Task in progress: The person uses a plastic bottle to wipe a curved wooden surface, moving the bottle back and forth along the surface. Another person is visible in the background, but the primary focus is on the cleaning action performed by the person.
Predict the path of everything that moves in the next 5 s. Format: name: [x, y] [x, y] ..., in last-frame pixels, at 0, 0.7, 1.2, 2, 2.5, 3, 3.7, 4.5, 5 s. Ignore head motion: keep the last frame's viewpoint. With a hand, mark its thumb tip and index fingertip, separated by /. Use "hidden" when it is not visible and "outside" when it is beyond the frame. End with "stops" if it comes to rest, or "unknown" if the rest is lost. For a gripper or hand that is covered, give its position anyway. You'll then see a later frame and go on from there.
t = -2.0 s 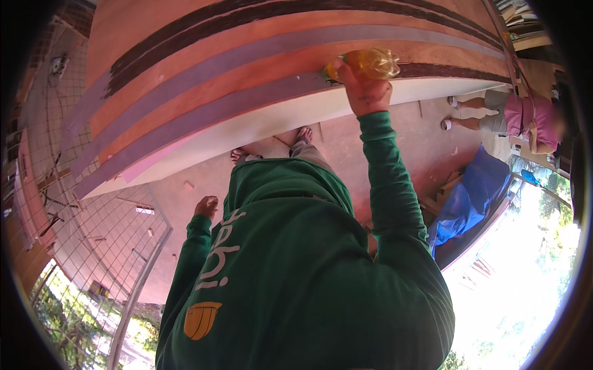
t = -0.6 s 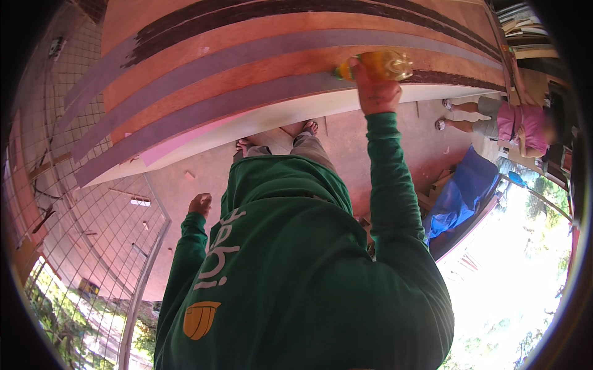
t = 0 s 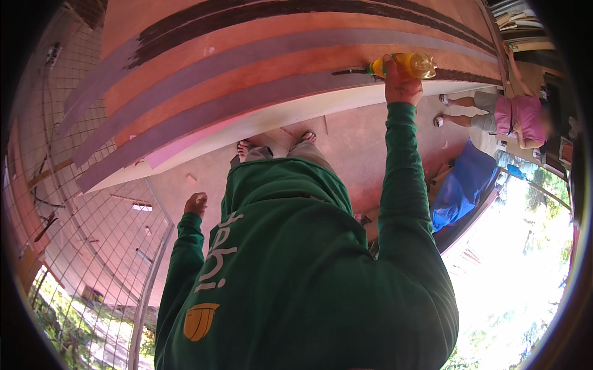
plastic bottle of yellow liquid: [404, 66] [364, 75] [425, 72] [433, 68] [402, 71] [406, 74] [378, 75] [393, 71] [380, 72]
left hand: [205, 197]/[205, 195] [214, 203]/[213, 200] [227, 207]/[227, 204] [242, 212]/[240, 209] [208, 206]/[208, 204] [197, 207]/[198, 204] [220, 216]/[219, 213] [221, 214]/[220, 211] [220, 208]/[220, 205]
right hand: [387, 58]/[393, 62] [342, 75]/[351, 71] [412, 66]/[413, 64] [420, 63]/[421, 63] [386, 67]/[388, 66] [388, 65]/[393, 64] [358, 72]/[365, 70] [376, 72]/[386, 70] [360, 73]/[366, 74]

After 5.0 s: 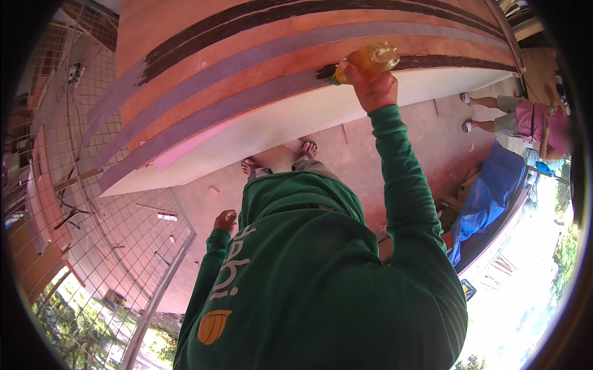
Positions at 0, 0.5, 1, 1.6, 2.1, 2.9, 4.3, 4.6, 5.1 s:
plastic bottle of yellow liquid: [367, 62] [381, 55] [373, 57] [373, 57] [350, 58] [323, 66] [277, 78] [328, 63] [325, 65]
left hand: [234, 215]/[235, 212] [231, 216]/[231, 213] [224, 211]/[226, 209] [210, 209]/[211, 205] [207, 211]/[207, 210] [210, 220]/[210, 219] [210, 218]/[209, 217] [192, 200]/[193, 197] [198, 206]/[198, 201]
right hand: [344, 66]/[356, 68] [359, 56]/[366, 55] [348, 56]/[360, 55] [350, 56]/[361, 58] [328, 59]/[343, 63] [295, 66]/[314, 62] [253, 89]/[272, 82] [305, 68]/[319, 70] [303, 69]/[319, 73]

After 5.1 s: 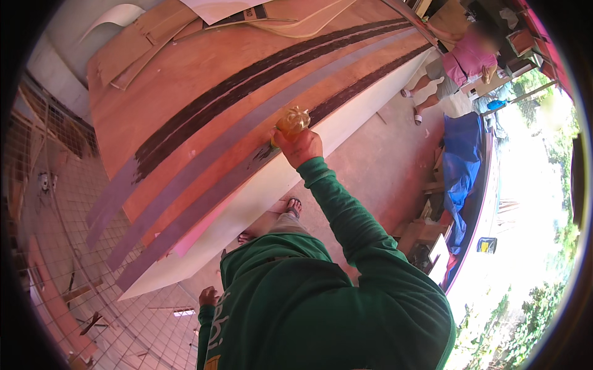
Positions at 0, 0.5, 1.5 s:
plastic bottle of yellow liquid: [290, 125] [302, 128] [296, 126]
left hand: [215, 290]/[213, 285] [217, 288]/[218, 287] [227, 293]/[227, 292]

